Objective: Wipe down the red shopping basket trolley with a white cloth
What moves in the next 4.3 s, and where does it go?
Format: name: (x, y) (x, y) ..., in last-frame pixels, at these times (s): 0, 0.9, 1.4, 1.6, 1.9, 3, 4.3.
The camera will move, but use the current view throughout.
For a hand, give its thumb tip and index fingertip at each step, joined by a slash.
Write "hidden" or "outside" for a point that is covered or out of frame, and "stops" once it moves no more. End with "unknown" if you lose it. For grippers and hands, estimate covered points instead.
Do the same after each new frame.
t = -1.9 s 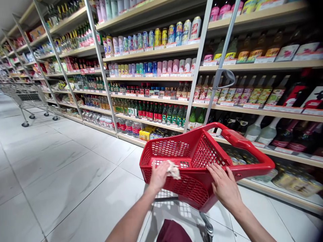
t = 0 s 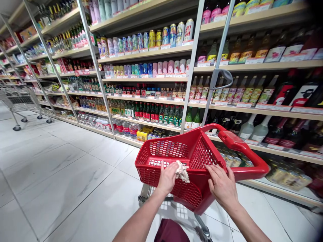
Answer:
red shopping trolley: (186, 169) (183, 167) (194, 174) (207, 181) (243, 187) outside hidden
white patterned cloth: (182, 171) (206, 172) (231, 182) (260, 191) outside outside hidden
left hand: (166, 172)/(172, 166) (194, 173)/(199, 166) (234, 186)/(240, 177) (251, 191)/(259, 183) (321, 218)/outside unknown
right hand: (213, 176)/(207, 166) (231, 174)/(225, 161) (258, 184)/(251, 169) (289, 191)/(278, 174) outside unknown

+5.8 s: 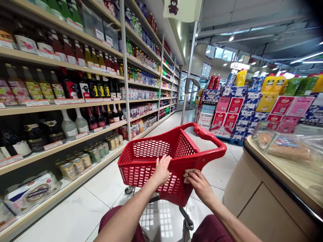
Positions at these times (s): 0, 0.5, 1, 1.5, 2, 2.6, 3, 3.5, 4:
white patterned cloth: (188, 175) (170, 169) (129, 166) (132, 183) (146, 161) (159, 164) (169, 159) (182, 166) (181, 148)
left hand: (165, 172)/(172, 159) (143, 173)/(151, 162) (117, 174)/(127, 166) (116, 175)/(127, 166) (131, 174)/(137, 160) (137, 172)/(143, 160) (150, 170)/(155, 158) (160, 169)/(164, 156) (158, 169)/(162, 156)
right hand: (191, 172)/(187, 171) (173, 174)/(169, 173) (131, 174)/(128, 171) (132, 180)/(129, 178) (149, 171)/(145, 167) (161, 174)/(157, 170) (173, 167)/(168, 165) (186, 166)/(182, 164) (187, 155)/(182, 150)

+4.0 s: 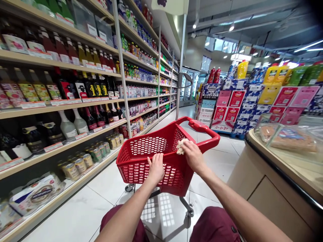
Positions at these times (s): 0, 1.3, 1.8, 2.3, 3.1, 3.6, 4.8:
red shopping trolley: (161, 159) (166, 161) (172, 161) (167, 155) stops
white patterned cloth: (182, 146) (192, 145) (203, 139) (187, 142) (175, 146) (174, 149) (197, 139)
right hand: (189, 154)/(183, 149) (197, 147)/(192, 145) (204, 145)/(200, 143) (192, 141)/(190, 144) (176, 147)/(174, 147) (176, 154)/(172, 151) (202, 140)/(196, 137)

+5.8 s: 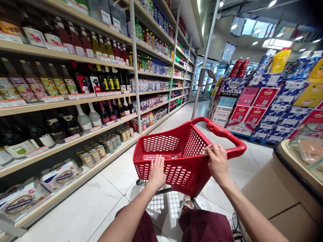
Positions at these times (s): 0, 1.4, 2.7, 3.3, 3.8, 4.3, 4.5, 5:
red shopping trolley: (179, 160) (180, 160) (180, 160) (180, 160) (180, 160) (177, 153) (181, 157) (182, 157)
white patterned cloth: (206, 150) (170, 167) (159, 205) (149, 212) (189, 164) (207, 149) (216, 149) (207, 150)
left hand: (161, 175)/(163, 159) (165, 163)/(168, 163) (143, 184)/(145, 172) (132, 186)/(135, 182) unknown
right hand: (205, 158)/(198, 150) (180, 158)/(178, 159) (180, 201)/(180, 203) (158, 203)/(159, 211) (193, 164)/(191, 158) (207, 158)/(199, 153) (207, 158)/(205, 150) (204, 159)/(200, 153)

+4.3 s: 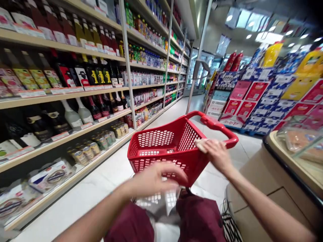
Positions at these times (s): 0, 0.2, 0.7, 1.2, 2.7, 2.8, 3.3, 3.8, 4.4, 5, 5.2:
red shopping trolley: (172, 149) (176, 153) (177, 153) (176, 151) (175, 153) stops
white patterned cloth: (201, 145) (210, 145) (201, 146) (196, 143) (166, 153) (177, 152) (135, 158) (146, 169) (151, 155) (170, 161) (175, 164)
left hand: (171, 186)/(174, 177) (153, 156)/(155, 151) (153, 157)/(153, 154) (153, 156)/(153, 153) (137, 161)/(137, 151) (131, 164)/(131, 153) (125, 177)/(127, 161) (147, 172)/(144, 166) (142, 175)/(142, 178) (159, 167)/(162, 162) (163, 165)/(167, 159)
right hand: (201, 153)/(194, 148) (202, 153)/(199, 145) (199, 154)/(194, 148) (200, 154)/(196, 147) (172, 156)/(169, 151) (178, 156)/(176, 150) (136, 171)/(132, 168) (150, 171)/(146, 169) (154, 165)/(149, 160) (175, 168)/(172, 163) (178, 167)/(175, 164)

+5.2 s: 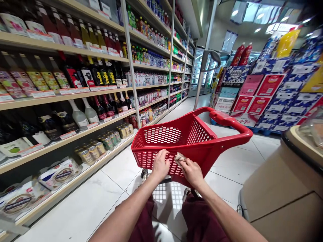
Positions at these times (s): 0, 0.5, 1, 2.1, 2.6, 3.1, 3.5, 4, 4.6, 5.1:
red shopping trolley: (179, 148) (179, 147) (178, 147) (176, 147) (178, 147) (178, 148) (182, 151) (186, 154) (183, 152) (183, 153)
white patterned cloth: (179, 159) (196, 147) (205, 161) (213, 130) (219, 133) (198, 136) (194, 149) (157, 150) (156, 150) (144, 149)
left hand: (165, 159)/(170, 153) (174, 160)/(176, 146) (179, 159)/(182, 144) (178, 160)/(182, 146) (177, 162)/(182, 147) (194, 148)/(195, 138) (190, 152)/(192, 146) (160, 153)/(164, 148) (151, 153)/(156, 147) (142, 153)/(147, 146)
right hand: (182, 162)/(179, 159) (201, 159)/(197, 151) (219, 161)/(213, 155) (223, 133)/(222, 132) (220, 139)/(220, 135) (203, 147)/(199, 138) (218, 149)/(215, 138) (202, 153)/(198, 149) (197, 152)/(196, 148) (197, 151)/(196, 148)

